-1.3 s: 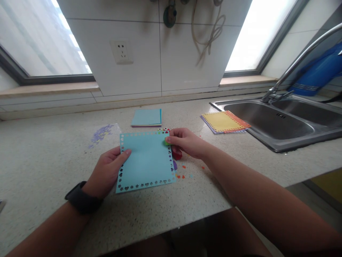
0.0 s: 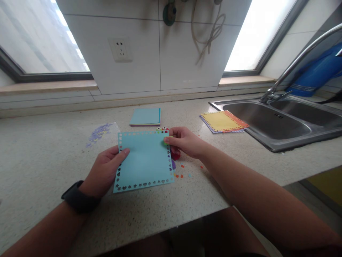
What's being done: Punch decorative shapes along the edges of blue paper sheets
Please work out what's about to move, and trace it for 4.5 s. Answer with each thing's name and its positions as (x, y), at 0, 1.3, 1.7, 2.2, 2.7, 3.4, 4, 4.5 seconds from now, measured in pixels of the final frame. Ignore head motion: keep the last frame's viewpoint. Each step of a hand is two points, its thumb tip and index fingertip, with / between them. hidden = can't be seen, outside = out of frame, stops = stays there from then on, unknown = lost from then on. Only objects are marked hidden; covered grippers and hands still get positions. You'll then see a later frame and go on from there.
light blue paper sheet with punched border: (144, 160) (144, 159) (144, 158) (145, 159) (144, 159) (144, 159) (144, 160) (144, 167)
green craft punch: (166, 141) (174, 140) (176, 142) (175, 145) hidden hidden hidden hidden
right hand: (163, 140)/(171, 143) (170, 136)/(175, 141) (169, 142)/(180, 148) (172, 138)/(176, 142) (168, 138)/(169, 143) (167, 142)/(172, 146) (169, 137)/(172, 144) (167, 140)/(169, 145)

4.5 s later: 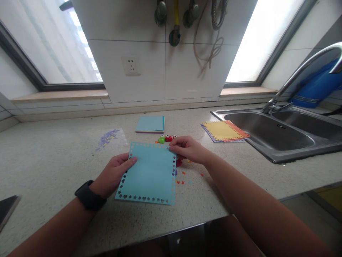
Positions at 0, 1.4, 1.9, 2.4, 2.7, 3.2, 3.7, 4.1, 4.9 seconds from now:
light blue paper sheet with punched border: (148, 172) (144, 151) (146, 152) (146, 152) (146, 152) (143, 147) (146, 162) (146, 158) (148, 158)
left hand: (139, 158)/(141, 159) (136, 157)/(137, 161) (138, 158)/(141, 159) (139, 158)/(141, 160) (138, 158)/(138, 164) (138, 161)/(140, 168) (133, 159)/(131, 162) (136, 156)/(134, 159) (137, 156)/(136, 157)
right hand: (169, 148)/(171, 152) (167, 152)/(172, 152) (166, 152)/(174, 153) (167, 151)/(174, 153) (167, 150)/(173, 152) (167, 147)/(170, 150) (168, 151)/(173, 156) (180, 133)/(177, 134) (168, 141)/(171, 139)

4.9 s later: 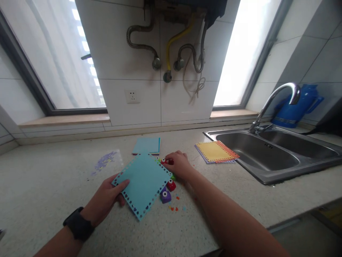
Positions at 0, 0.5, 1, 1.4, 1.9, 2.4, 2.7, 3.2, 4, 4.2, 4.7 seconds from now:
light blue paper sheet with punched border: (142, 182) (134, 171) (134, 169) (134, 169) (134, 167) (135, 169) stops
red craft punch: (165, 162) (169, 154) (164, 162) (165, 161) (164, 162) (162, 165) (161, 166) stops
left hand: (131, 181)/(131, 182) (124, 176)/(122, 176) (123, 176)/(121, 176) (125, 177)/(121, 178) (124, 178)/(122, 177) (125, 179)/(121, 182) stops
right hand: (162, 164)/(165, 162) (171, 154)/(169, 151) (165, 161)/(163, 160) (165, 160)/(166, 159) (163, 163)/(163, 161) (162, 164)/(161, 165) (161, 165)/(162, 168) (160, 166)/(162, 171) stops

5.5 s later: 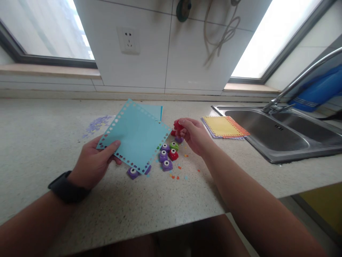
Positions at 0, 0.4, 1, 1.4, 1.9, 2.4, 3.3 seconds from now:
light blue paper sheet with punched border: (135, 136) (134, 137) (137, 153) (140, 153) (143, 147) (168, 141) (198, 210)
red craft punch: (178, 126) (182, 128) (183, 130) stops
left hand: (122, 143)/(118, 146) (122, 142)/(116, 147) (122, 142)/(122, 137) (122, 142)/(124, 137) (124, 142)/(127, 140) (140, 165)/(139, 169) (186, 241)/(173, 195)

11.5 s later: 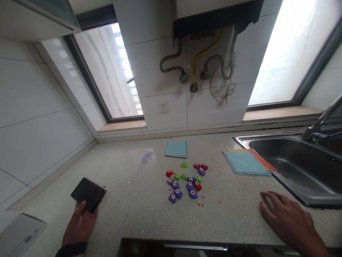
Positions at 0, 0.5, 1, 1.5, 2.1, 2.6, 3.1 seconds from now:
black smartphone: (88, 195) (108, 188) (113, 190) stops
left hand: (91, 197)/(91, 186) (114, 200)/(107, 185) (111, 194)/(110, 183) (113, 195)/(110, 183) stops

